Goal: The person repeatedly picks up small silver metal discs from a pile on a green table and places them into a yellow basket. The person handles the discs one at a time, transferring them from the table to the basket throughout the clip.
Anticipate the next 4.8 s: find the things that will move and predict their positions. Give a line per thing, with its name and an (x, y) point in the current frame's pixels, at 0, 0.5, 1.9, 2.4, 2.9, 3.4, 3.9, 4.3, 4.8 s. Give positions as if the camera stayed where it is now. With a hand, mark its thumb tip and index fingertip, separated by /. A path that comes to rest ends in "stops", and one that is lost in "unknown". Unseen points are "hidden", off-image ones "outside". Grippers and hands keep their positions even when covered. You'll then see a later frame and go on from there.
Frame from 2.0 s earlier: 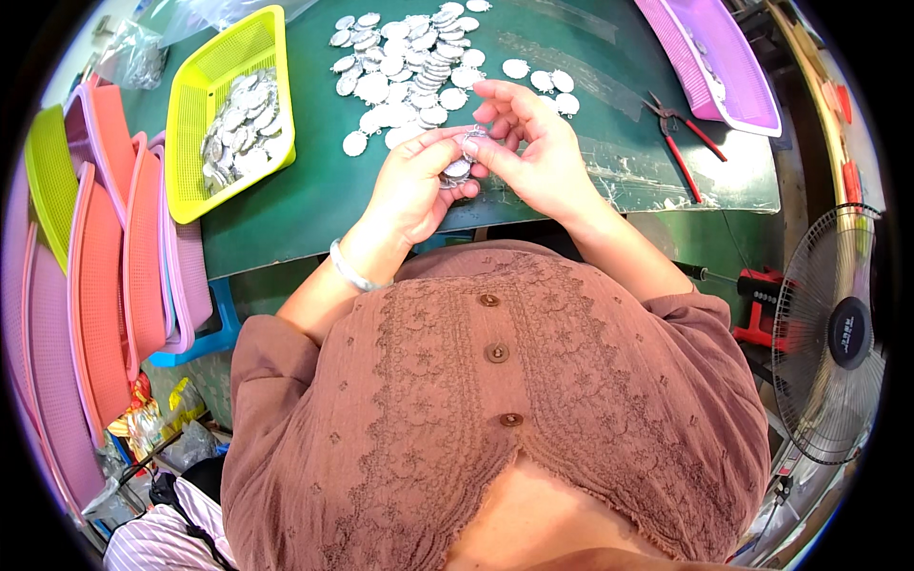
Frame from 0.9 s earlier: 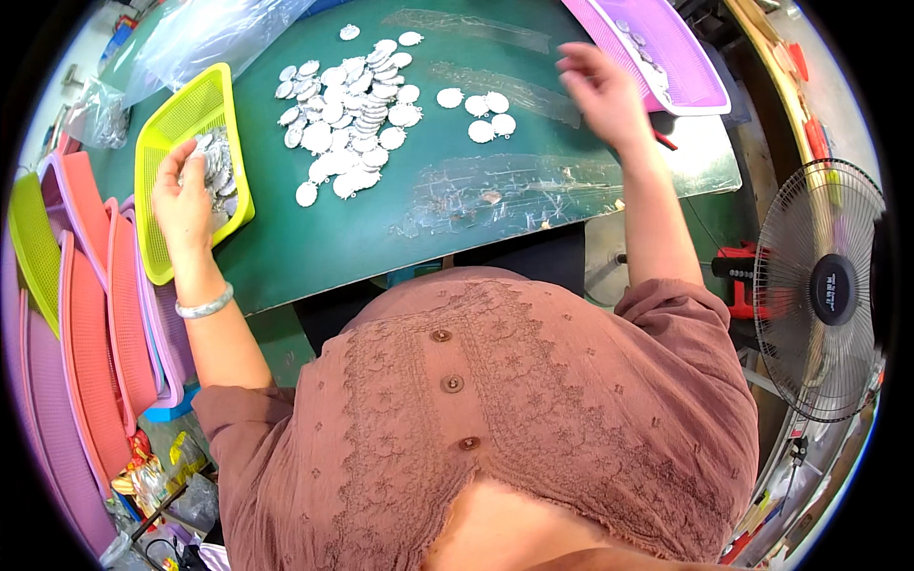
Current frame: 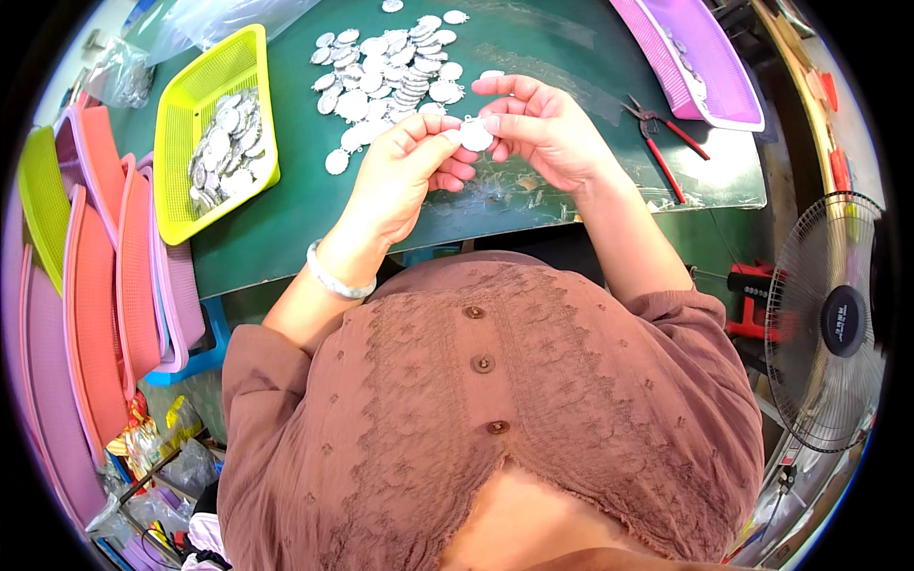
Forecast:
silver metal disc: (476, 134) (463, 145) (492, 151) (615, 61) hidden hidden hidden hidden hidden
silver metal disc: (524, 117) (524, 117) (524, 117) (524, 117) (524, 117) (499, 149) (476, 145) (467, 151) (456, 152)
left hand: (452, 134)/(463, 128) (445, 142)/(452, 139) (466, 151)/(484, 154) (475, 163)/(488, 163) (477, 165)/(487, 161) (473, 148)/(478, 145) (456, 147)/(464, 150) (453, 157)/(452, 147) (457, 160)/(456, 129)
right hand: (491, 117)/(478, 90) (478, 130)/(465, 104) (507, 132)/(495, 103) (637, 60)/(639, 33) (555, 116)/(544, 81) (512, 136)/(482, 105) (497, 127)/(474, 90) (483, 142)/(465, 90) (552, 125)/(542, 82)

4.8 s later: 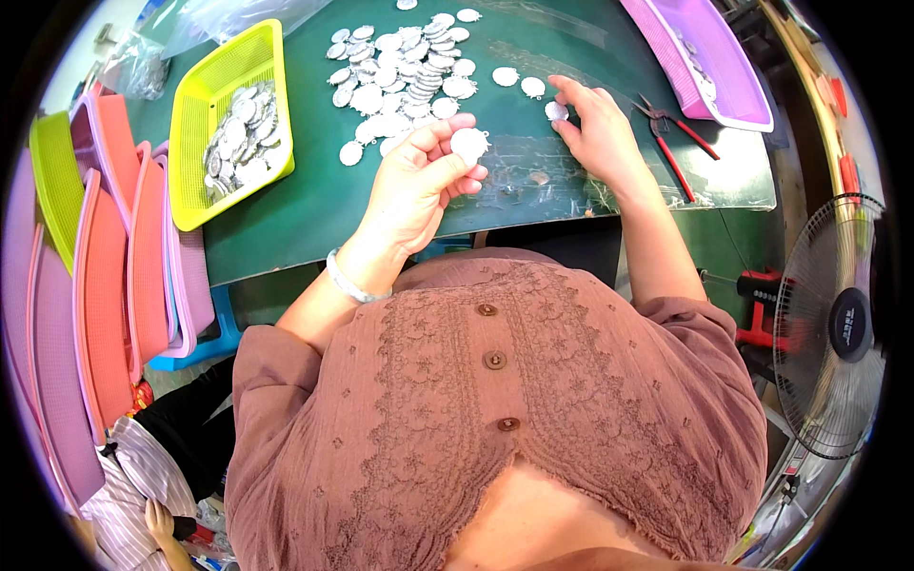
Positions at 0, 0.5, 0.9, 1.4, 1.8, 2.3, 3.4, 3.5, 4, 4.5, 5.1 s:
silver metal disc: (468, 144) (451, 179) (446, 177) (446, 174) hidden hidden (438, 179) (438, 179) (422, 175) (424, 182) (427, 190)
silver metal disc: (556, 111) (496, 152) (477, 148) (473, 149) (476, 156) (467, 158) (480, 186) (480, 186) (477, 183) (485, 177) (457, 155)
silver metal disc: (533, 87) (533, 87) (533, 87) (533, 87) (533, 87) (530, 92) (465, 153) (465, 152) (443, 151) (427, 169) hidden
left hand: (469, 152)/(469, 123) (466, 142)/(471, 149) (460, 146)/(460, 148) (450, 138)/(468, 144) (467, 158)/(463, 141) (463, 159)/(465, 138) (455, 149)/(457, 147) (454, 147)/(455, 147) (422, 141)/(444, 139) (433, 162)/(437, 148) (436, 157)/(443, 158)
right hand: (563, 122)/(554, 79) (513, 165)/(487, 94) (505, 148)/(496, 92) (499, 144)/(490, 93) (496, 145)/(483, 99) (541, 101)/(529, 63) (485, 136)/(467, 97) (487, 133)/(470, 98) (491, 193)/(467, 147) (490, 175)/(469, 135) (468, 158)/(464, 110)

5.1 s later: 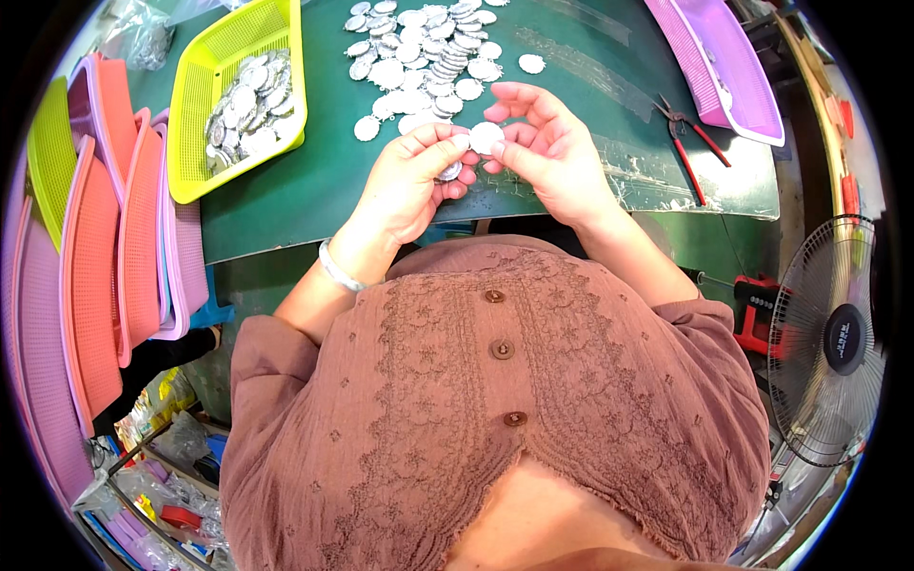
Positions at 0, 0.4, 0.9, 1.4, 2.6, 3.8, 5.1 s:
silver metal disc: (486, 137) (478, 141) (483, 142) (482, 144) (463, 147) hidden (428, 169)
silver metal disc: (531, 63) (531, 63) (531, 63) (531, 63) (531, 63) (463, 129) (434, 137)
silver metal disc: hidden (468, 88) (468, 88) (468, 88) (468, 88) (468, 88) (480, 121)
left hand: (461, 138)/(467, 140) (454, 127)/(463, 130) (462, 141)/(471, 127) (461, 136)/(469, 125) (452, 135)/(457, 134) (447, 119)/(453, 120) (426, 133)/(441, 119)
right hand: (496, 142)/(494, 93) (483, 158)/(481, 99) (482, 160)/(490, 98) (484, 164)/(496, 96) (515, 100)/(518, 60) (477, 137)/(477, 72) (498, 130)/(462, 78)

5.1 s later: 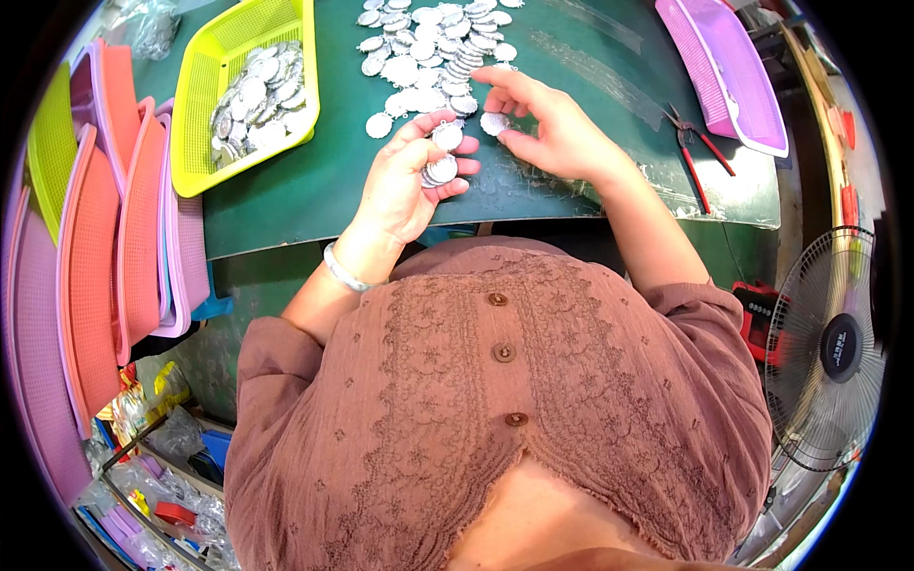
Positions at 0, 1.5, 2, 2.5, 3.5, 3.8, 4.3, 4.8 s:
silver metal disc: (447, 137) (469, 187) (412, 156) (273, 73) hidden hidden hidden hidden
silver metal disc: (494, 123) (477, 143) (633, 52) hidden hidden hidden hidden hidden
silver metal disc: hidden hidden (501, 52) (501, 52) (482, 124) (483, 128) (461, 136) (459, 137)
silver metal disc: hidden hidden (506, 75) (506, 75) (506, 75) (506, 75) (507, 85) (516, 110)
left hand: (439, 132)/(454, 119) (464, 139)/(493, 159) (414, 114)/(439, 102) (284, 75)/(276, 54) (463, 121)/(474, 127) (469, 124)/(478, 125) (462, 132)/(464, 119) (453, 134)/(474, 117)
right hand: (511, 132)/(478, 79) (487, 137)/(480, 82) (651, 58)/(657, 30) (613, 67)/(621, 35) (499, 123)/(495, 63) (499, 125)/(492, 68) (519, 106)/(500, 69) (522, 117)/(506, 70)

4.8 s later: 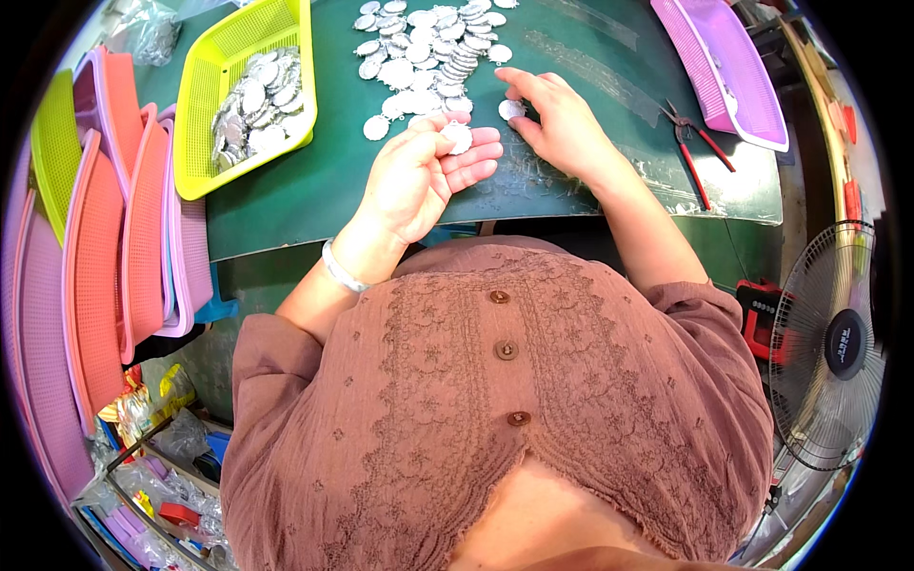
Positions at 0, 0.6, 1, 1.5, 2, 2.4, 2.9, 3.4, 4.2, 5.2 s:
silver metal disc: (456, 138) (453, 150) (458, 158) (457, 155) (443, 142) hidden hidden hidden (440, 172) (405, 171)
silver metal disc: (511, 110) (495, 128) (483, 133) (482, 131) (487, 135) (528, 116) hidden hidden (531, 128) hidden
silver metal disc: (458, 104) (458, 104) (458, 104) (458, 104) (458, 104) (458, 104) (465, 126) (466, 135) (475, 135) (427, 141)
left hand: (448, 136)/(469, 118) (452, 122)/(470, 129) (470, 134)/(476, 133) (463, 126)/(476, 130) (476, 138)/(467, 134) (451, 118)/(445, 114) (463, 141)/(458, 129) (458, 136)/(451, 123) (451, 119)/(478, 138) (399, 126)/(433, 123)
right hand: (518, 117)/(501, 71) (504, 139)/(496, 62) (503, 142)/(497, 68) (501, 138)/(492, 80) (501, 149)/(492, 82) (531, 108)/(515, 79) (499, 131)/(496, 83) (484, 147)/(464, 81) (490, 134)/(479, 71) (474, 146)/(449, 90)

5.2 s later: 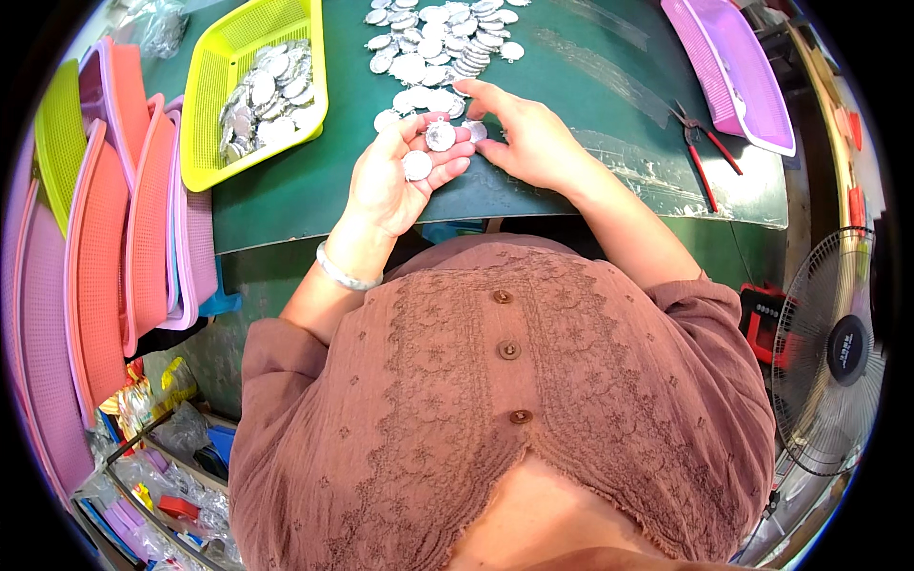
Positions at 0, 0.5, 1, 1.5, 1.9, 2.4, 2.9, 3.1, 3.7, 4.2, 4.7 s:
silver metal disc: (416, 166) (425, 164) (433, 162) (457, 168) (454, 167) (449, 165) (428, 170) (407, 174) (428, 175) (437, 174) (438, 174)
silver metal disc: hidden hidden hidden hidden hidden (533, 155) (525, 132) (523, 135) (516, 145) hidden hidden
silver metal disc: (440, 136) (449, 138) (458, 141) (456, 148) (454, 153) (453, 160) (429, 163) hidden hidden hidden hidden
silver metal disc: (473, 131) (483, 121) (495, 114) (490, 117) (483, 116) (471, 126) (444, 133) (409, 160) (429, 167) (438, 164) (441, 161)
silver metal disc: hidden hidden hidden hidden hidden hidden hidden (453, 141) (461, 140) (468, 132) (469, 129)
left hand: (411, 120)/(445, 118) (421, 116)/(456, 119) (439, 117)/(466, 121) (477, 128)/(481, 136) (471, 124)/(473, 129) (452, 120)/(482, 117) (423, 120)/(457, 123) (402, 121)/(423, 132) (445, 130)/(448, 137) (451, 129)/(459, 133) (454, 129)/(464, 134)
right hand: (485, 142)/(462, 86) (494, 130)/(486, 74) (512, 112)/(494, 89) (501, 119)/(489, 91) (505, 124)/(500, 85) (494, 141)/(494, 93) (490, 129)/(489, 78) (470, 147)/(466, 93) (482, 154)/(464, 82) (489, 131)/(485, 80) (491, 128)/(482, 91)

